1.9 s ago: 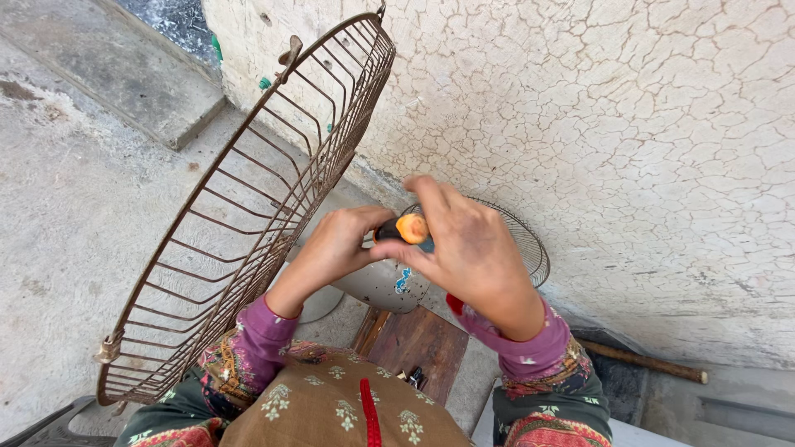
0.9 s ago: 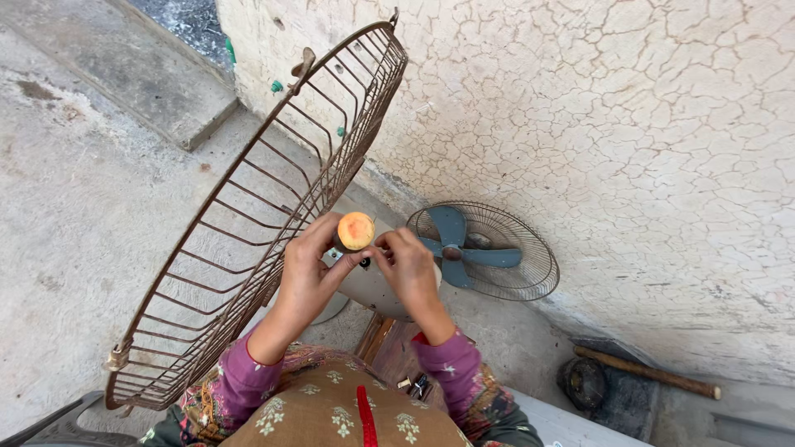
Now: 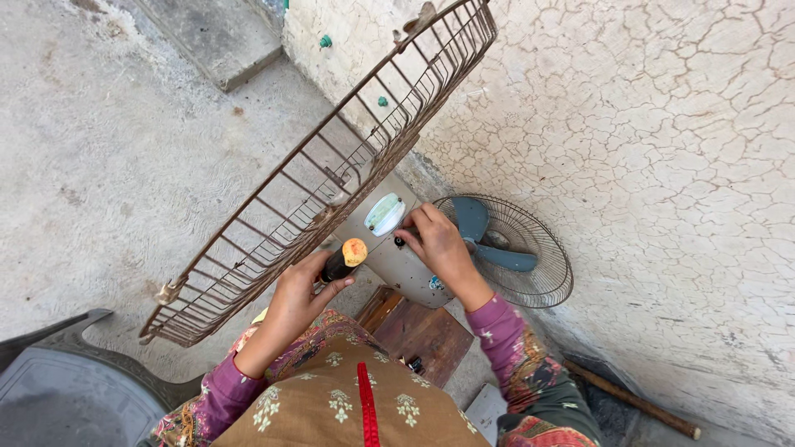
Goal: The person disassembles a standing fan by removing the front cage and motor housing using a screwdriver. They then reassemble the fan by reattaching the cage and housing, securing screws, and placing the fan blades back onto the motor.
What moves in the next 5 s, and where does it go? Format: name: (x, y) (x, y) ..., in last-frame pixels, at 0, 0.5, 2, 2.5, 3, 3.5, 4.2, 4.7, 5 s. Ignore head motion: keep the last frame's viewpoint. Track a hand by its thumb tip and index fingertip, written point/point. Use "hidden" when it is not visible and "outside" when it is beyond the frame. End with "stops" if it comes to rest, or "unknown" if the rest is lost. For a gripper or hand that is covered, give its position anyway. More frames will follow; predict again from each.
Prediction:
black and orange screwdriver: (344, 260) (346, 259) (356, 263) (369, 291) (357, 313) (318, 322) (300, 314) (293, 282) (302, 270)
standing fan with grey motor housing and rusty rear cage: (366, 211) (366, 211) (366, 211) (366, 211) (366, 211) (366, 211) (416, 152) (437, 157) (440, 161)
small dark screw: (397, 227) (398, 223) (399, 231) (444, 275) (437, 290) hidden hidden hidden hidden
left hand: (352, 280)/(337, 258) (354, 281)/(340, 259) (363, 286)/(353, 266) (364, 306)/(366, 285) (350, 328)/(356, 305) (320, 336)/(320, 315) (306, 328)/(305, 314) (308, 295)/(308, 279) (322, 285)/(322, 267)
right hand: (398, 233)/(411, 224) (401, 229)/(404, 221) (403, 238)/(405, 230) (450, 275)/(447, 270) (447, 301)/(443, 295) (433, 280)/(438, 280) (478, 200)/(496, 205) (364, 205)/(408, 215) (332, 187)/(381, 182)

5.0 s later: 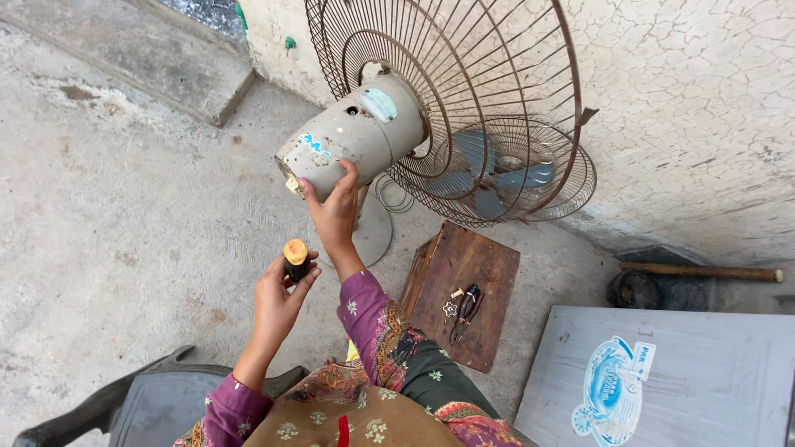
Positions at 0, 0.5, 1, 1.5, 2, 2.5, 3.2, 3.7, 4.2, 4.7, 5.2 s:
black and orange screwdriver: (296, 262) (400, 269) (418, 294) (413, 290) (418, 296) (414, 298) (408, 291) (392, 251) (395, 248) (399, 248) (392, 250)
standing fan with grey motor housing and rusty rear cage: (385, 118) (374, 146) stops
left hand: (318, 270)/(313, 254) (403, 278)/(421, 263) (409, 288)/(424, 285) (408, 296)/(428, 293) (411, 296)/(430, 293) (407, 289)/(423, 288) (408, 227)/(425, 199) (370, 195)/(344, 128) (368, 192)/(353, 126) stops
right hand: (302, 182)/(344, 161) (422, 241)/(392, 255) (428, 278)/(423, 276) (443, 287)/(447, 291) (443, 293)/(448, 291) (450, 289)/(447, 291) (417, 301)/(408, 286) (393, 269)/(396, 251) (394, 263)/(398, 244) (397, 262)/(404, 241) (392, 266)/(396, 247)

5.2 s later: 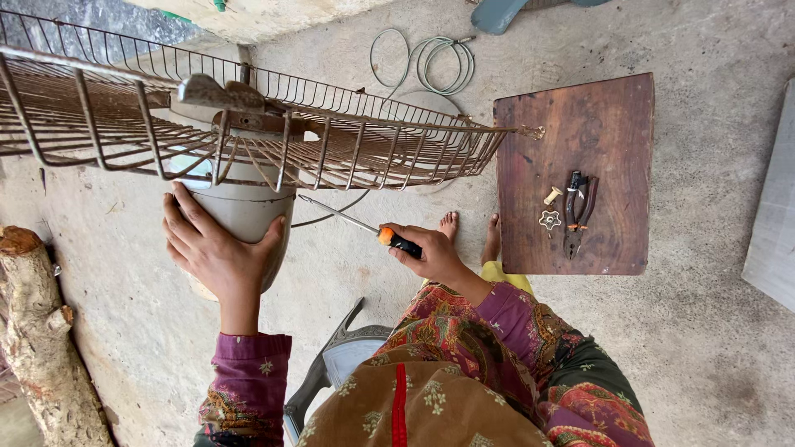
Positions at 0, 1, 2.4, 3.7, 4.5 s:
black and orange screwdriver: (381, 233) (380, 237) (387, 225) (219, 260) (210, 242)
left hand: (277, 214)/(173, 186) (278, 213)/(173, 188) (288, 214)/(188, 196) (218, 245)/(243, 251) (240, 236)/(181, 218)
right hand: (391, 253)/(384, 225) (388, 255)/(383, 228) (395, 243)/(386, 226) (306, 216)/(308, 208) (313, 222)/(310, 213)

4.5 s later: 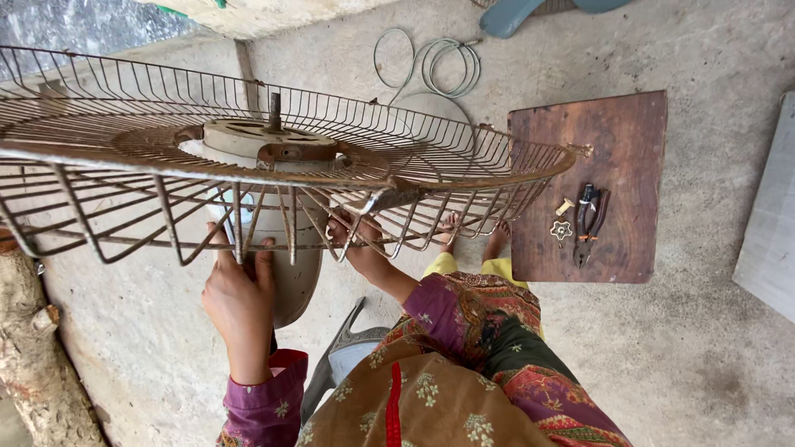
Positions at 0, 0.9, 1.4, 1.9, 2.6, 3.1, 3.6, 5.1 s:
black and orange screwdriver: (236, 252) (232, 246) (241, 245) (246, 249) (247, 248) (244, 246) (242, 245) (494, 261)
small dark screw: hidden hidden (329, 248) (328, 250) (325, 245) (325, 248) (326, 252) (552, 215)
left hand: (267, 246)/(207, 226) (263, 244)/(216, 236) (272, 247)/(209, 232) (271, 253)/(210, 237) (265, 253)/(208, 236) (267, 253)/(206, 236) (271, 252)/(210, 236) (494, 271)/(487, 268)
right hand: (332, 230)/(329, 220) (326, 232)/(328, 223) (336, 233)/(335, 232) (334, 232)/(334, 231) (333, 232)/(334, 231) (334, 231)/(332, 228) (334, 230)/(330, 228) (551, 213)/(553, 212)

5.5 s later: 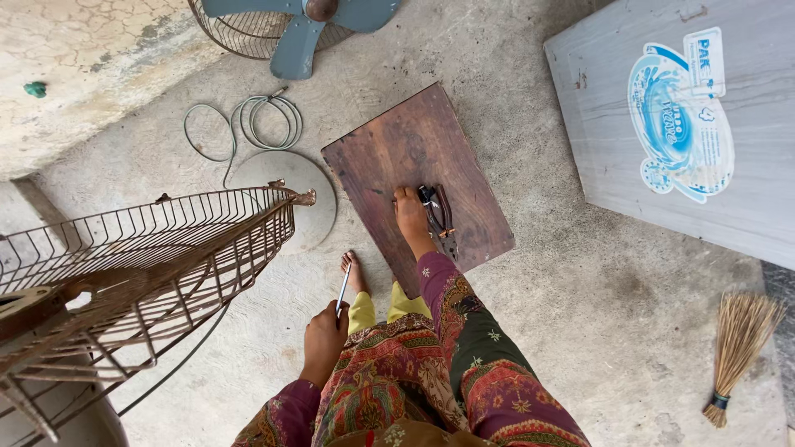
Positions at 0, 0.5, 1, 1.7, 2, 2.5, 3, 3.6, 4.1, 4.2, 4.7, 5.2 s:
black and orange screwdriver: (342, 294) (332, 303) (119, 435) (42, 415) (89, 427) (171, 421) (159, 414) (127, 429) (139, 414) (141, 412) (117, 424) (131, 408)
standing fan with grey motor housing and rusty rear cage: (75, 341) (75, 341) (75, 341) (60, 280) (45, 276) outside (11, 331) outside outside stops
left hand: (345, 308)/(344, 308) (333, 319)/(331, 313) (133, 431)/(132, 424) (49, 406)/(40, 375) (97, 417)/(47, 395) (183, 419)/(116, 395) (169, 412)/(137, 388) (131, 406)/(56, 414) (126, 385)/(65, 415) (124, 385)/(66, 413) (114, 403)/(44, 433) (134, 392)/(69, 411)
right hand: (397, 201)/(397, 193) (387, 252)/(386, 246) (226, 331)/(221, 318) (111, 407)/(156, 306) (151, 345)/(200, 261) (113, 433)/(188, 326) (131, 378)/(188, 254) (130, 431)/(173, 319) (189, 428)/(222, 335) (196, 414)/(222, 348) (124, 382)/(131, 394) (121, 386)/(129, 391)

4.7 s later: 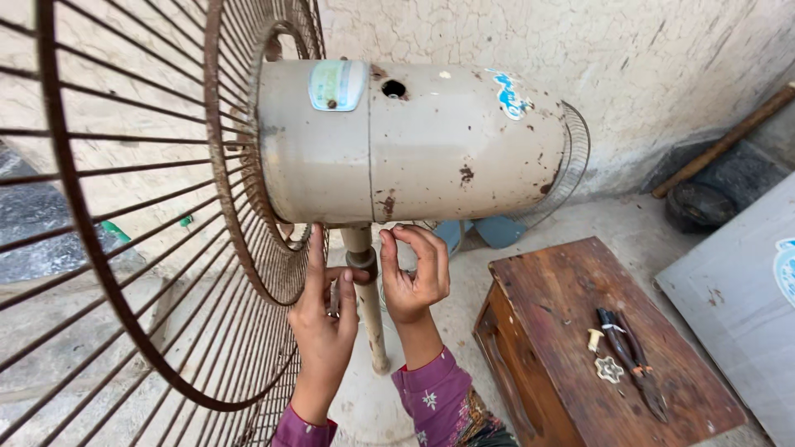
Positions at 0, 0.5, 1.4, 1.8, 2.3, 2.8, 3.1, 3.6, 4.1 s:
black and orange screwdriver: (333, 302) (343, 306) (360, 318) (382, 344) (378, 338) (383, 339) (381, 342) (382, 342) (403, 318)
left hand: (347, 273)/(312, 227) (354, 290)/(327, 236) (353, 288)/(365, 294) (348, 285)/(344, 278) (403, 151)/(368, 87) (406, 155)/(372, 94) (405, 159)/(371, 97) (401, 161)/(373, 99) (396, 163)/(372, 100)
right hand: (388, 232)/(401, 231) (390, 228)/(399, 229) (375, 348)/(386, 309) (379, 355)/(386, 319) (375, 352)/(387, 313) (377, 353)/(389, 316) (376, 354)/(388, 318) (377, 351)/(394, 315) (401, 342)/(414, 310)

